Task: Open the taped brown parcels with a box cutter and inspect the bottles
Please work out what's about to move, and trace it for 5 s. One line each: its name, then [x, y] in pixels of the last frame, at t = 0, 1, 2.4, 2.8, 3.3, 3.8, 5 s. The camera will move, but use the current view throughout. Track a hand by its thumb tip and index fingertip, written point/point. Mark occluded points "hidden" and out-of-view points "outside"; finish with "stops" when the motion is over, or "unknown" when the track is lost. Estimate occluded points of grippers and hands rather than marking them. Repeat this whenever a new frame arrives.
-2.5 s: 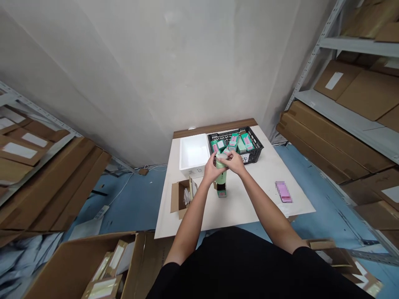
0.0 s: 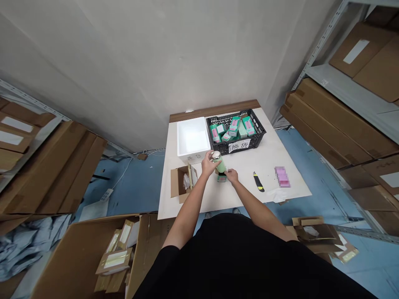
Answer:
green and pink product box: [221, 176] [221, 175] [225, 148] [246, 116] [251, 122] stops
light green bottle: [219, 163] [219, 175] hidden hidden hidden hidden hidden
open brown cardboard box: [183, 182] [183, 182] [183, 182] [183, 182] [183, 182] [184, 181] [266, 178]
left hand: [220, 161]/[213, 151] [221, 174]/[219, 166] [225, 148]/[220, 143] [247, 112]/[240, 106] [228, 123]/[225, 113] [179, 168]/[178, 160] [256, 197]/[258, 196]
right hand: [224, 172]/[225, 173] [225, 170]/[227, 175] [227, 147]/[229, 144] [250, 111]/[252, 105] [234, 123]/[235, 112] [182, 166]/[180, 156] [269, 200]/[268, 199]

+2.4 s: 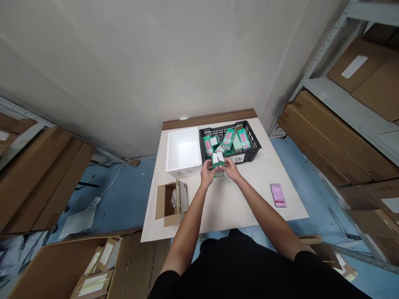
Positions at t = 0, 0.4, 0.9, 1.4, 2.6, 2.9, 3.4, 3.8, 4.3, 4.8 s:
green and pink product box: [218, 164] [241, 130] [246, 136] stops
open brown cardboard box: [173, 202] [173, 202] [173, 202] [172, 201] [261, 199] [343, 249] outside outside hidden hidden
left hand: [217, 166]/[212, 160] [242, 128]/[234, 121] [221, 140]/[218, 130] [166, 188]/[165, 179] [249, 222]/[252, 221] [317, 261]/[320, 260] outside outside/[388, 298] [283, 240]/[287, 225] [137, 264]/[132, 250]
right hand: [219, 166]/[221, 161] [245, 127]/[247, 120] [227, 140]/[228, 129] [169, 186]/[167, 175] [264, 227]/[262, 225] [339, 281]/[337, 277] outside outside [300, 240]/[302, 226] [152, 250]/[147, 238]

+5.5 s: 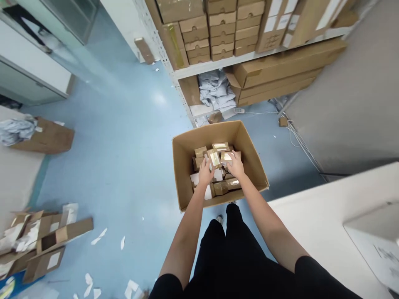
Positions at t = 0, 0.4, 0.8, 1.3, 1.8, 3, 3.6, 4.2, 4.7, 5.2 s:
taped brown parcel with white label: [214, 158] [213, 156] [210, 158] [211, 149] [238, 148] [347, 281] [350, 285] [339, 274] [350, 287] [352, 291]
black and yellow box cutter: outside outside outside outside outside outside outside outside outside [366, 291]
left hand: [213, 168]/[211, 158] [216, 164]/[208, 157] [209, 162]/[204, 158] [211, 158]/[204, 147] [234, 162]/[228, 140] [334, 287]/[346, 267] [330, 284]/[351, 266] [327, 280]/[341, 256] [331, 291]/[350, 268] [333, 297]/[353, 274]
right hand: [228, 162]/[227, 152] [221, 158]/[221, 151] [215, 162]/[216, 154] [219, 157]/[219, 145] unknown

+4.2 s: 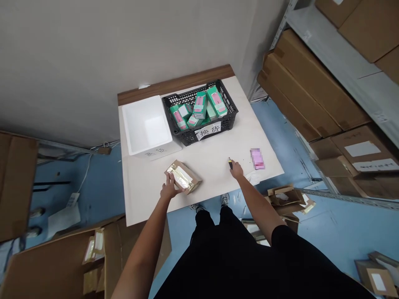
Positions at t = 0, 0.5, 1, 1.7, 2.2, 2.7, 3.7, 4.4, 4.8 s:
black and yellow box cutter: [231, 164] [191, 169] [180, 173] [185, 177] [209, 178] [205, 169] [209, 180] [202, 179] [200, 159]
left hand: [185, 188]/[172, 172] [188, 190]/[176, 172] [190, 190]/[178, 172] [190, 190]/[178, 171] [192, 185]/[177, 171] [194, 184]/[180, 176] [196, 182]/[193, 171] [185, 178]/[179, 168] [185, 187]/[184, 181]
right hand: [232, 170]/[232, 161] [191, 172]/[189, 165] [180, 173]/[181, 169] [188, 184]/[190, 180] [206, 181]/[210, 178] [199, 172]/[203, 167] [203, 175]/[203, 176] [195, 177]/[202, 172] [192, 162]/[201, 155]

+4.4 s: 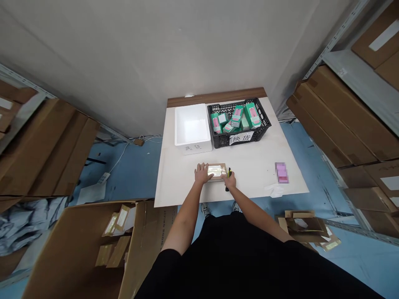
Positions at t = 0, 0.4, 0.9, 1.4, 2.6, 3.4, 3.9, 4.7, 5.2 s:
taped brown parcel with white label: [213, 172] [217, 173] [218, 173] [220, 172] [224, 172] [212, 170] [205, 171] [198, 171] [204, 171]
black and yellow box cutter: [228, 178] [229, 159] [234, 179] [241, 167] [241, 180] [225, 175] [217, 179] [208, 170] [203, 164]
left hand: [213, 173]/[208, 164] [211, 181]/[210, 177] [213, 182]/[223, 172] [230, 179]/[221, 168] [223, 172]/[219, 164] [209, 179]/[207, 176] [203, 179]/[197, 171] [195, 182]/[196, 162] [208, 181]/[201, 163]
right hand: [222, 175]/[228, 172] [220, 160]/[229, 157] [225, 178]/[234, 172] [236, 164]/[238, 163] [235, 177]/[238, 177] [221, 169]/[223, 169] [213, 171]/[215, 174] unknown

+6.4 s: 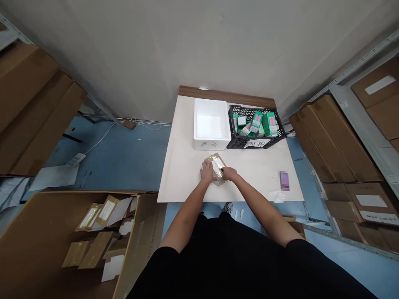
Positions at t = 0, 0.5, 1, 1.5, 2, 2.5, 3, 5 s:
taped brown parcel with white label: [217, 168] [220, 168] [235, 169] [233, 167] [232, 168] [233, 167] [232, 168] [230, 170]
black and yellow box cutter: [223, 170] [242, 181] [253, 168] [254, 178] [252, 179] [252, 179] [246, 159] hidden
left hand: [218, 180]/[213, 162] [222, 179]/[213, 162] [237, 183]/[230, 171] [239, 176]/[238, 167] [237, 176]/[236, 168] [239, 173]/[236, 164] [228, 175]/[226, 169] [233, 177]/[233, 170]
right hand: [222, 178]/[222, 174] [239, 184]/[240, 181] [245, 168]/[252, 167] [253, 171]/[251, 173] [250, 175]/[248, 174] [249, 174]/[250, 174] [239, 160]/[245, 159] unknown

